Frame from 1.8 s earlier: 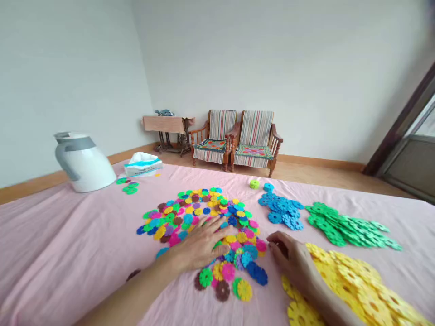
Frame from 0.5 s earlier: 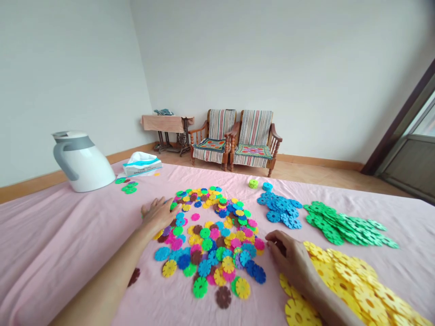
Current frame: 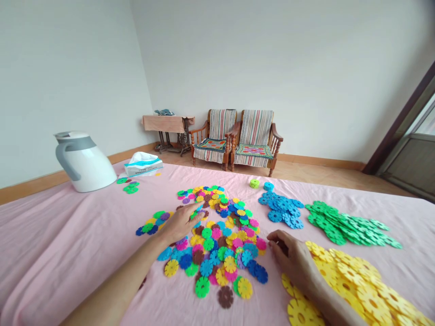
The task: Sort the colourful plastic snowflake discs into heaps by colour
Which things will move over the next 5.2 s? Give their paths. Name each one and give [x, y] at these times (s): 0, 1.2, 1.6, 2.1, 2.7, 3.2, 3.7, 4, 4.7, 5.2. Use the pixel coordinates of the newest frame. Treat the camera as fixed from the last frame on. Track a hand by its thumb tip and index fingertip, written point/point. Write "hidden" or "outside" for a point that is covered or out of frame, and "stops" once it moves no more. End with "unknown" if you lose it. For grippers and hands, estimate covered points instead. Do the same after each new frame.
heap of mixed-colour snowflake discs: [211, 237] [212, 237] [213, 237] [213, 237] [220, 236] [218, 237] [222, 239] [218, 240] [218, 239] [222, 241]
left hand: [203, 213]/[205, 202] [192, 205]/[186, 192] [203, 209]/[206, 198] [159, 259]/[165, 226] [195, 247]/[198, 219] [201, 192]/[196, 185] [224, 193]/[221, 187] [221, 201]/[221, 199] [209, 186]/[207, 197] [220, 187]/[218, 188]

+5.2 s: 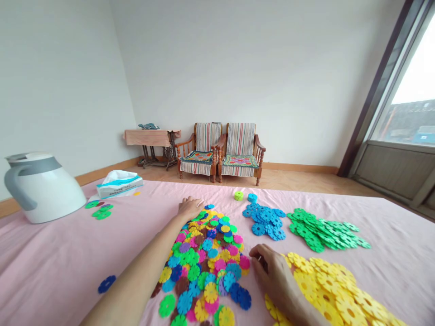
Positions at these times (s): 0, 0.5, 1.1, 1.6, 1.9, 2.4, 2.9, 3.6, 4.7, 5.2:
heap of mixed-colour snowflake discs: [207, 264] [201, 269] [199, 270] [199, 270] [199, 270] [199, 270] [201, 264] [193, 256] [193, 265] [191, 263]
brown snowflake disc: hidden hidden [107, 324] [102, 283] [103, 279] hidden hidden hidden hidden hidden
left hand: [204, 203]/[203, 204] [211, 219]/[208, 227] outside/[113, 312] [114, 286]/[119, 275] [113, 285]/[106, 280] [177, 251]/[174, 246] [210, 284]/[222, 257] [248, 284]/[249, 279] [221, 236]/[222, 235] [234, 216]/[226, 210]
right hand: [256, 259]/[252, 264] [257, 261]/[252, 264] [256, 261]/[252, 264] [257, 261]/[252, 263] [257, 260]/[253, 263] [258, 262]/[253, 264] [258, 261]/[253, 264] [260, 253]/[255, 254] [259, 256]/[253, 258] [260, 256]/[253, 258]

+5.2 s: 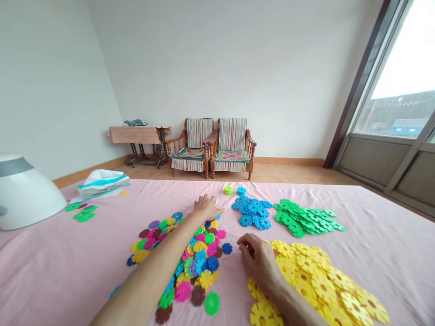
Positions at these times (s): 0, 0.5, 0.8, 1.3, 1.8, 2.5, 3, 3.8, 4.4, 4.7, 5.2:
left hand: [222, 211]/[215, 205] [196, 228]/[198, 226] [217, 225]/[218, 226] [211, 234]/[213, 236] [160, 223]/[162, 221] [181, 219]/[177, 214] [219, 215]/[220, 213] [198, 210]/[199, 209] [154, 233]/[153, 236] [152, 235]/[150, 238] [128, 294]/[133, 285]

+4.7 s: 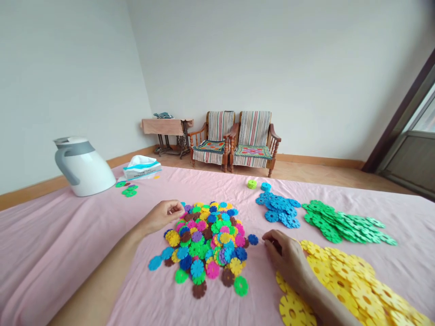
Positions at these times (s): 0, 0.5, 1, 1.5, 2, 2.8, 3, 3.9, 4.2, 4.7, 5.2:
heap of yellow snowflake discs: [345, 287] [345, 287] [345, 287] [345, 287] [345, 287] [345, 287] [345, 287] [345, 287] [345, 287] [358, 297] [365, 295]
green snowflake disc: [241, 286] [241, 286] [241, 286] [241, 286] [241, 286] [241, 283] [235, 276] hidden hidden hidden hidden
left hand: [186, 214]/[183, 216] [168, 258]/[171, 252] [200, 239]/[205, 241] [217, 213]/[217, 219] [220, 211]/[219, 212] [244, 298]/[249, 276] [238, 280]/[243, 277] [240, 237]/[243, 241] stops
right hand: [268, 242]/[264, 243] [269, 241]/[264, 244] [270, 242]/[265, 245] [270, 242]/[264, 244] [271, 242]/[264, 244] [271, 242]/[265, 244] [271, 242]/[265, 244] [258, 253]/[252, 251] [270, 259]/[267, 254] [297, 301]/[281, 284] outside/[301, 298]

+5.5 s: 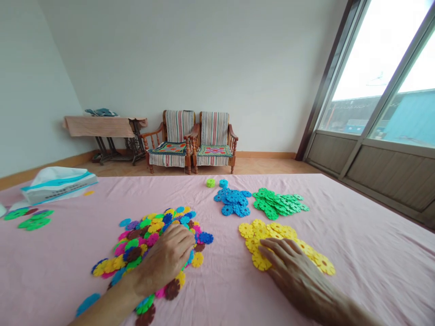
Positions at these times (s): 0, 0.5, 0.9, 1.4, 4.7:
heap of yellow snowflake discs: [284, 250] [292, 253] stops
left hand: [194, 244]/[197, 249] [194, 246]/[196, 250] [193, 245]/[195, 252] [190, 243]/[195, 246] [168, 272]/[177, 273]
right hand: [273, 270]/[257, 253] [243, 255]/[235, 238] [247, 244]/[238, 236] [206, 252]/[195, 253] [208, 257]/[201, 256]

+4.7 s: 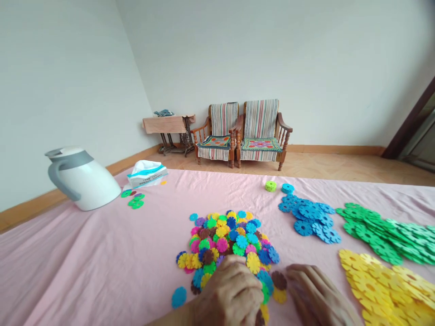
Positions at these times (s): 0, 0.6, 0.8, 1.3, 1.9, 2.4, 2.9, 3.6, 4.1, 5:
light blue snowflake disc: hidden hidden hidden hidden hidden [240, 243] [250, 237] [259, 228] [259, 228] [231, 236]
left hand: [257, 299]/[267, 304] [200, 258]/[209, 255] [201, 258]/[205, 247] [200, 257]/[205, 250] [198, 260]/[208, 259] [198, 260]/[206, 263] [198, 258]/[205, 258] [198, 258]/[205, 260] [201, 256]/[209, 252] [231, 239]/[231, 239]
right hand: [297, 290]/[284, 283] [303, 288]/[290, 284] [387, 279]/[373, 267] unknown

